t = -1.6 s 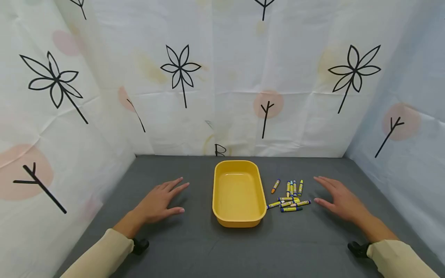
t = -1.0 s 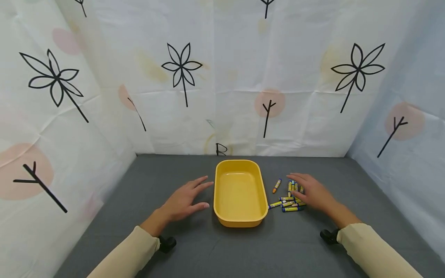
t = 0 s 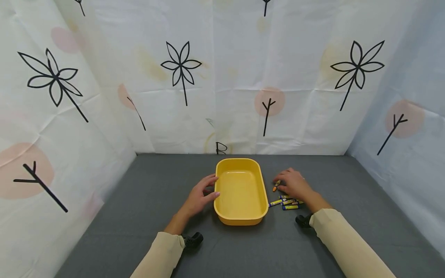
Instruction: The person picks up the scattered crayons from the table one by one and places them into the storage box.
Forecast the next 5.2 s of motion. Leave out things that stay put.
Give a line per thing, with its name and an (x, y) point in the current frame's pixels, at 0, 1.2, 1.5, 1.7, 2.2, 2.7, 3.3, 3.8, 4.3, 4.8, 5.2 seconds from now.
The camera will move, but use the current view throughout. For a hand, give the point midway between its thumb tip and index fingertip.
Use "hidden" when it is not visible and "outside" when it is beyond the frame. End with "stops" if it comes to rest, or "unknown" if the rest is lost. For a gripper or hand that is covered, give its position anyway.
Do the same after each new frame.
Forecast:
orange crayon: (276, 186) (260, 161) (248, 161) (241, 163) (231, 171) (231, 177) (233, 174) stops
right hand: (275, 186) (261, 165) (248, 164) (243, 166) (233, 173) (235, 178) (232, 171) (249, 160) (268, 177) (271, 200) (272, 205)

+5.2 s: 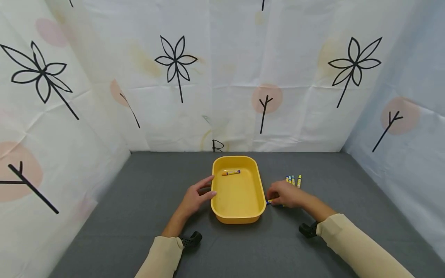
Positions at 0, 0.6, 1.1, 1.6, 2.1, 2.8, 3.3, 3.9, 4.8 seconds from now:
white crayon: (273, 201) (275, 176) (255, 161) (234, 166) (229, 174) stops
right hand: (269, 203) (274, 179) (253, 164) (233, 168) (226, 175) (226, 174) (239, 162) (268, 177) (279, 194)

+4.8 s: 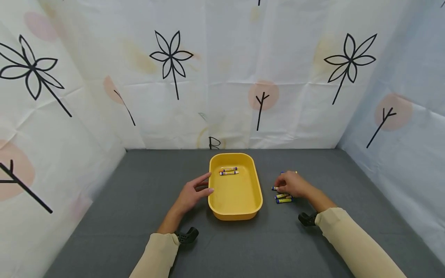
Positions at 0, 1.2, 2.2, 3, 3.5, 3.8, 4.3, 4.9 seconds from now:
yellow-wrapped crayon: (279, 188) (252, 155) (225, 173) (230, 176) stops
right hand: (275, 191) (249, 157) (223, 174) (226, 169) (247, 157) (260, 163) (276, 174) (274, 177)

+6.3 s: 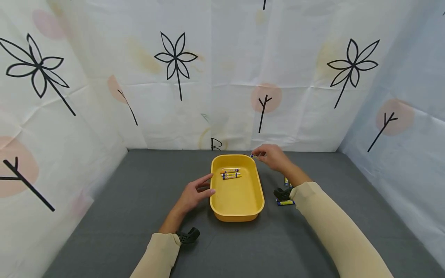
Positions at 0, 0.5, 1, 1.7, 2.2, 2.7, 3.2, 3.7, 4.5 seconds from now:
yellow crayon: (256, 155) (238, 159) (230, 171) (229, 180) (233, 178) stops
right hand: (254, 158) (236, 161) (229, 172) (226, 180) (229, 173) (248, 159) (269, 174) (276, 193) (282, 200)

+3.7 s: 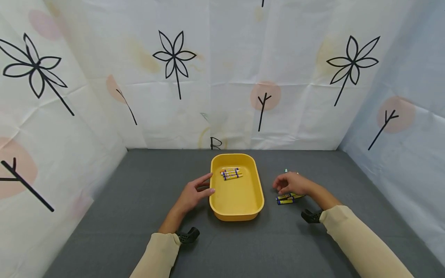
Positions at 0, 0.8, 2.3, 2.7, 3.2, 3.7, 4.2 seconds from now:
light green crayon: (284, 197) (284, 198) (243, 161) (230, 168) (227, 180) (229, 179) (232, 179)
right hand: (276, 192) (282, 199) (240, 163) (227, 169) (224, 180) (226, 180) (231, 164)

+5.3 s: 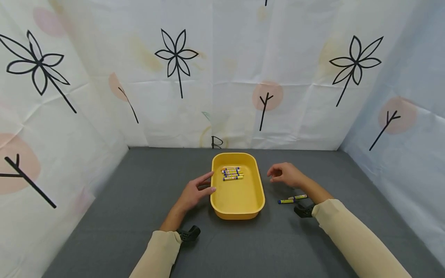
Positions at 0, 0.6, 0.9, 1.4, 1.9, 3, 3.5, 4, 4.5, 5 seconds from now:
dark green crayon: (287, 202) (287, 202) (287, 202) (281, 189) (272, 168) (232, 171) (230, 179) (231, 180) stops
right hand: (270, 179) (281, 200) (283, 204) (278, 192) (267, 170) (229, 172) (224, 180) (226, 181) (235, 167) (254, 166)

